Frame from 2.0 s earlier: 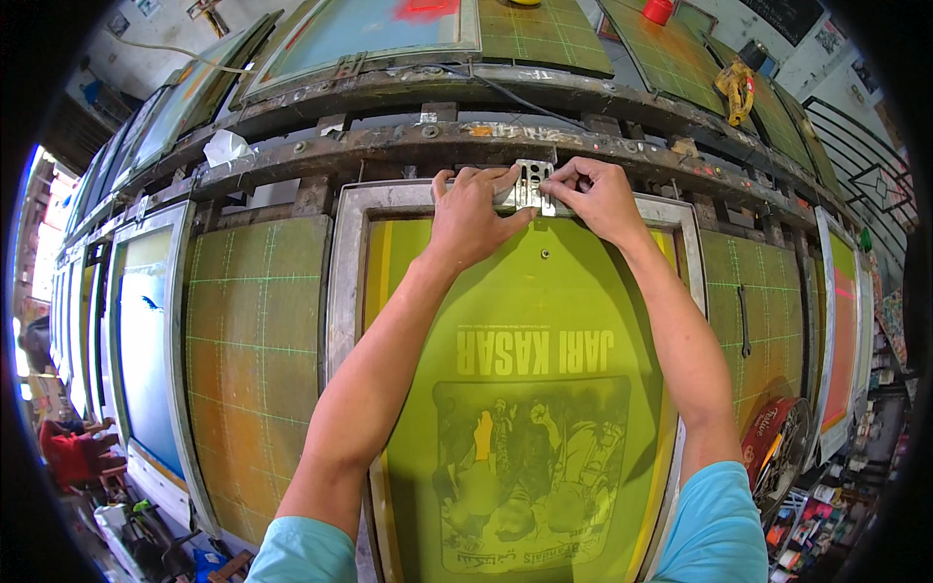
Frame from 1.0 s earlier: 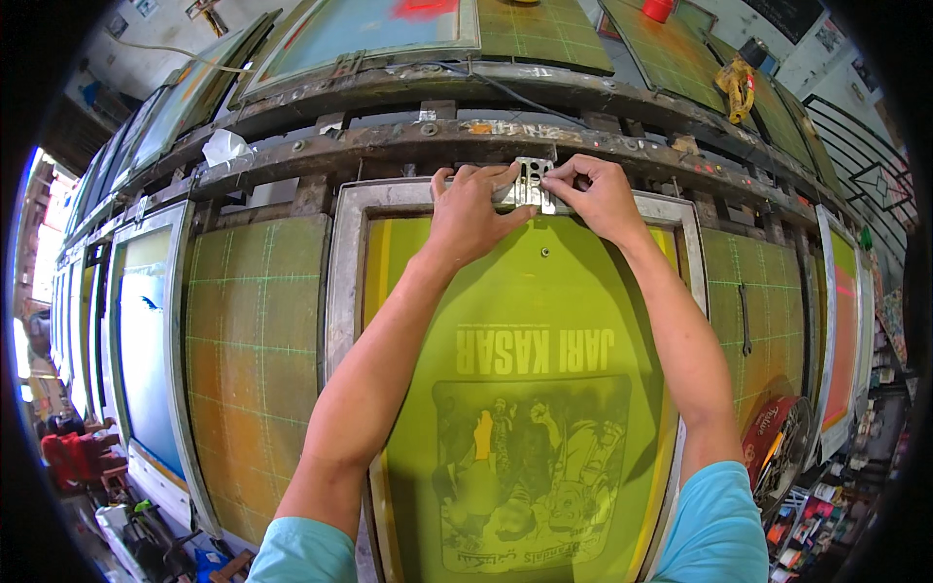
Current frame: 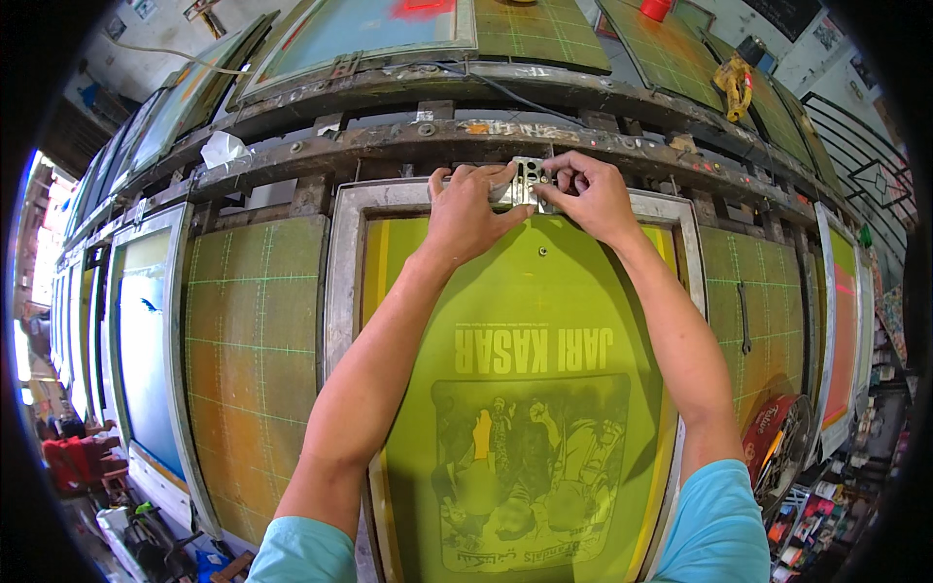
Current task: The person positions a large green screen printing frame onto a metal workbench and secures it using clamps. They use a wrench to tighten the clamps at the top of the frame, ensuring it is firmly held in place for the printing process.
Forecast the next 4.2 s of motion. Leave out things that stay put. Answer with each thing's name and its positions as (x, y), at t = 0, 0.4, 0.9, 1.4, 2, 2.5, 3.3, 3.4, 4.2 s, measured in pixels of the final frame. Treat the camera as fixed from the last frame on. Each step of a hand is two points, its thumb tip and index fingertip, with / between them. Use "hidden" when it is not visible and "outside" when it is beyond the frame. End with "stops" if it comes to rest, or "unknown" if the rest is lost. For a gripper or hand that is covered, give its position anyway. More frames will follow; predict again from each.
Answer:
small metal bolt: (542, 251) (542, 251) (542, 251) (524, 181) (516, 184) hidden hidden hidden hidden
right hand: (543, 185)/(552, 182) (544, 183)/(550, 181) (552, 256)/(562, 234) (532, 184)/(537, 171) (519, 187)/(533, 170) (522, 186)/(532, 174) stops

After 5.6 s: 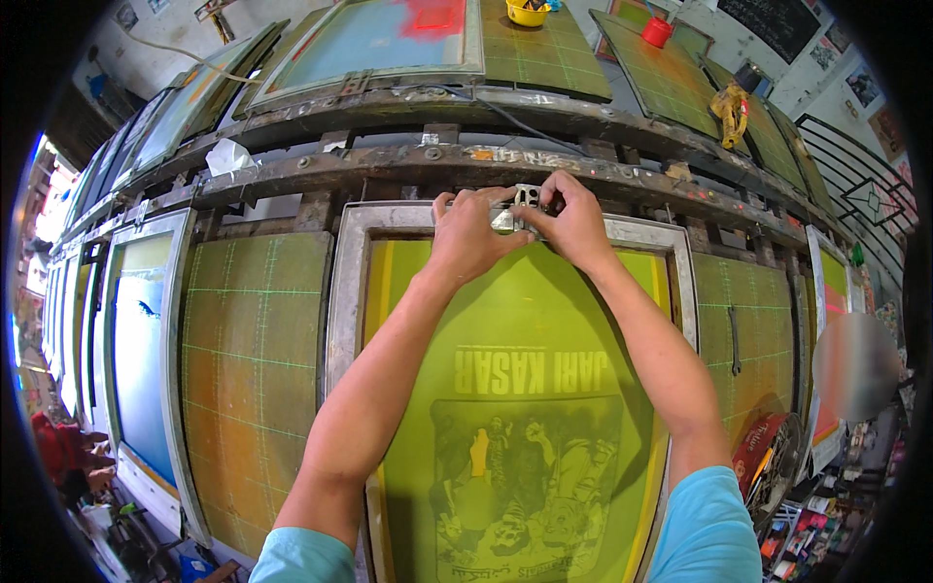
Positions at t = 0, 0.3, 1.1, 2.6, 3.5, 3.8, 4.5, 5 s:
flat steel wrench: (733, 340) (733, 340) (755, 308) (563, 174) (546, 250) (521, 238) (591, 192) (577, 172)
left hand: (532, 242)/(511, 193) (533, 243)/(513, 193) (535, 239)/(515, 191) (533, 239)/(516, 194) (532, 216)/(517, 193) (531, 224)/(518, 199) (532, 234)/(519, 195) (533, 235)/(519, 195)
right hand: (516, 210)/(539, 197) (660, 155)/(668, 155) (743, 307)/(743, 306) (568, 163)/(564, 142) (544, 244)/(542, 277) (511, 239)/(492, 252) (614, 185)/(615, 196) (588, 149)/(587, 147)

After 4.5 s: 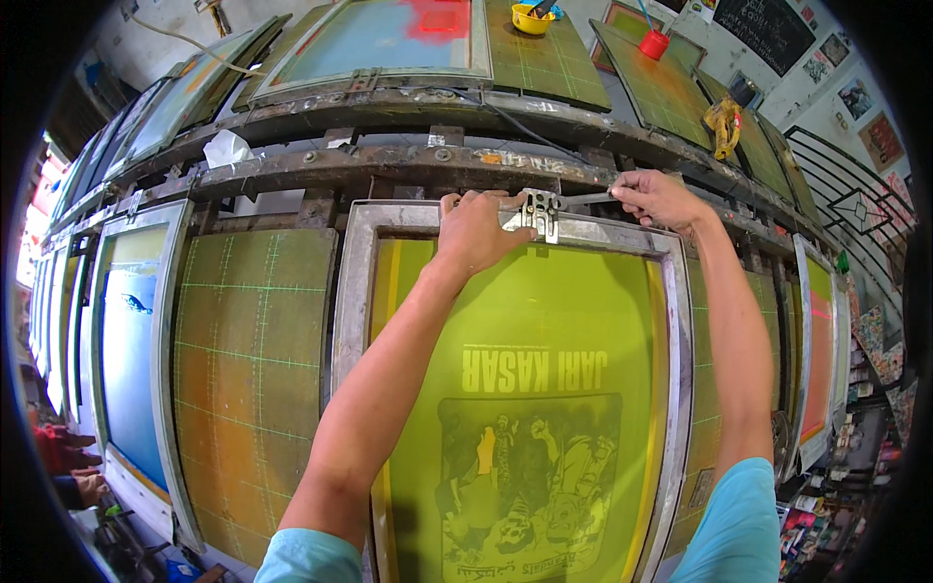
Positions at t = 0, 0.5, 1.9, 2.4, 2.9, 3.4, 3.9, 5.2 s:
flat steel wrench: (592, 198) (578, 178) (630, 253) (725, 393) stops
Y-shaped socket wrench: hidden hidden hidden hidden (761, 470) (808, 464) (817, 327) (624, 211)
left hand: (533, 237)/(520, 199) (534, 238)/(520, 199) (530, 236)/(517, 195) (517, 226)/(507, 189) (509, 223)/(496, 189) (512, 227)/(499, 190) (520, 230)/(508, 194) (535, 236)/(524, 197)
right hand: (613, 192)/(613, 202) (588, 156)/(586, 154) (625, 269)/(614, 268) (736, 401)/(744, 399) (756, 473)/(763, 462) (805, 470)/(808, 468) (830, 327)/(812, 315) (624, 217)/(626, 208)

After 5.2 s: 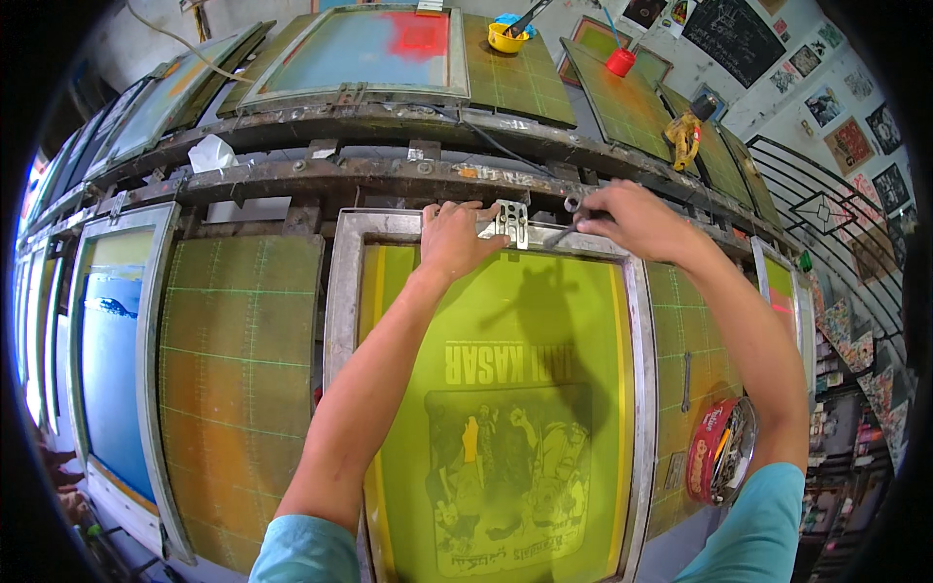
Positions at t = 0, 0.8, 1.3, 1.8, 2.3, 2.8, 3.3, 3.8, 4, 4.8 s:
Y-shaped socket wrench: (586, 219) (552, 190) (548, 197) (578, 164) (554, 202) (550, 186) (557, 194) (546, 189) stops
right hand: (586, 224)/(588, 216) (557, 198)/(563, 188) (568, 193)/(528, 180) (555, 165)/(549, 145) (562, 204)/(547, 201) (555, 197)/(551, 167) (568, 195)/(549, 187) (551, 202)/(555, 186) (562, 202)/(536, 189) (533, 197)/(558, 211)

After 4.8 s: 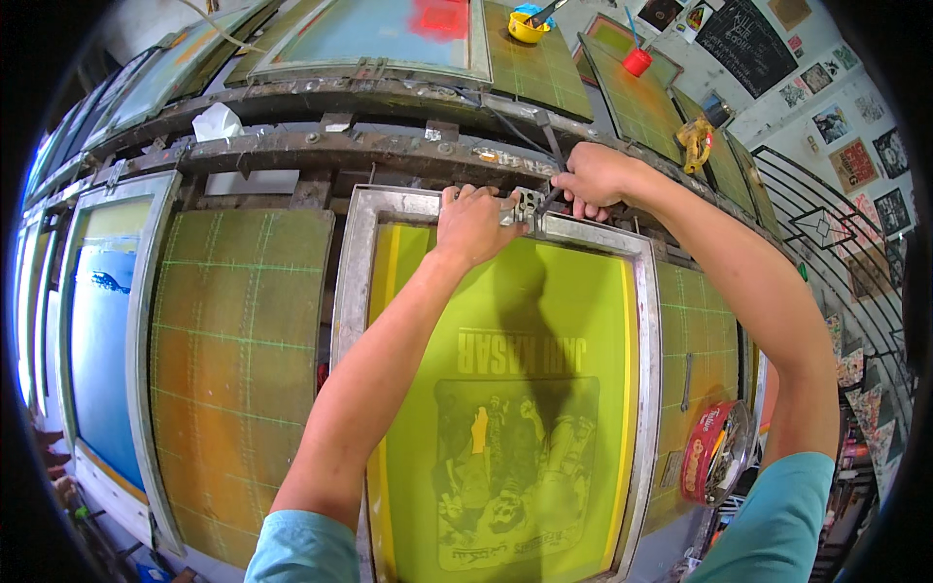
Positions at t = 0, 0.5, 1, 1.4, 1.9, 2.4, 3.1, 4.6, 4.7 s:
Y-shaped socket wrench: (566, 176) (556, 184) (556, 190) (548, 176) (548, 179) (550, 175) (522, 188) (581, 185) (603, 182)
left hand: (524, 231)/(514, 198) (524, 233)/(512, 199) (524, 232)/(513, 199) (533, 215)/(521, 192) (535, 208)/(523, 194) (532, 211)/(527, 194) (535, 236)/(511, 183) (535, 240)/(507, 185) (529, 240)/(500, 183)
right hand: (555, 188)/(578, 205) (574, 180)/(556, 176) (572, 189)/(557, 183) (531, 178)/(558, 201) (576, 166)/(539, 162) (553, 176)/(561, 162) (535, 195)/(558, 184) (569, 175)/(585, 197) (577, 165)/(590, 190)

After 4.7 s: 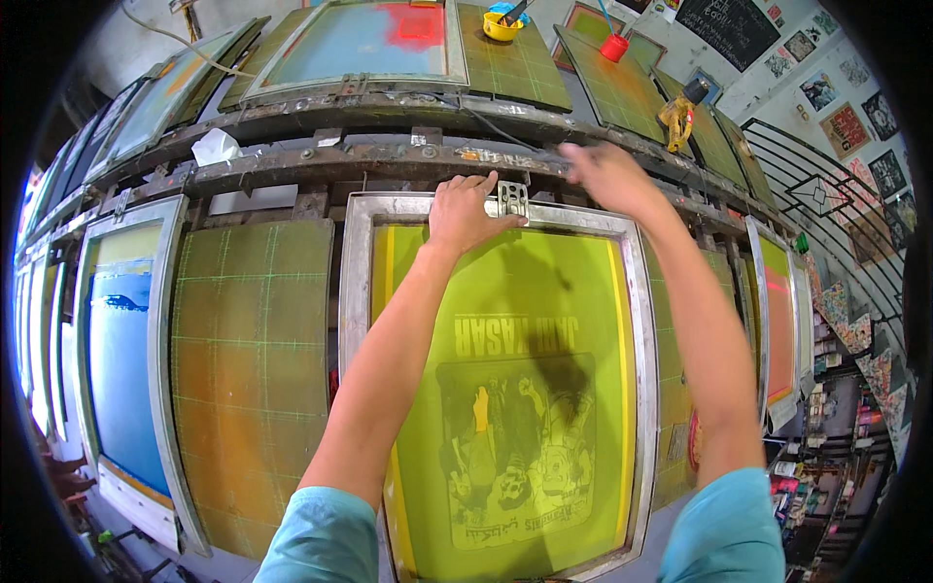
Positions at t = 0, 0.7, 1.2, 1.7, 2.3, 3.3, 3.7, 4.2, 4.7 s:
green screen printing frame: (507, 370) (507, 370) (502, 383) (512, 409) (881, 413) (498, 377) (479, 371) (485, 385) (446, 397)
Y-shaped socket wrench: (586, 168) (712, 343) (722, 368) (722, 368) (722, 368) (722, 368) (722, 368) (722, 368) hidden
left hand: (523, 227)/(493, 177) (287, 495)/(277, 478) (385, 524)/(351, 507) (364, 530)/(353, 517) unknown
right hand: (561, 153)/(578, 176) (700, 344)/(704, 343) (643, 426)/(652, 418) (670, 430)/(666, 420) unknown

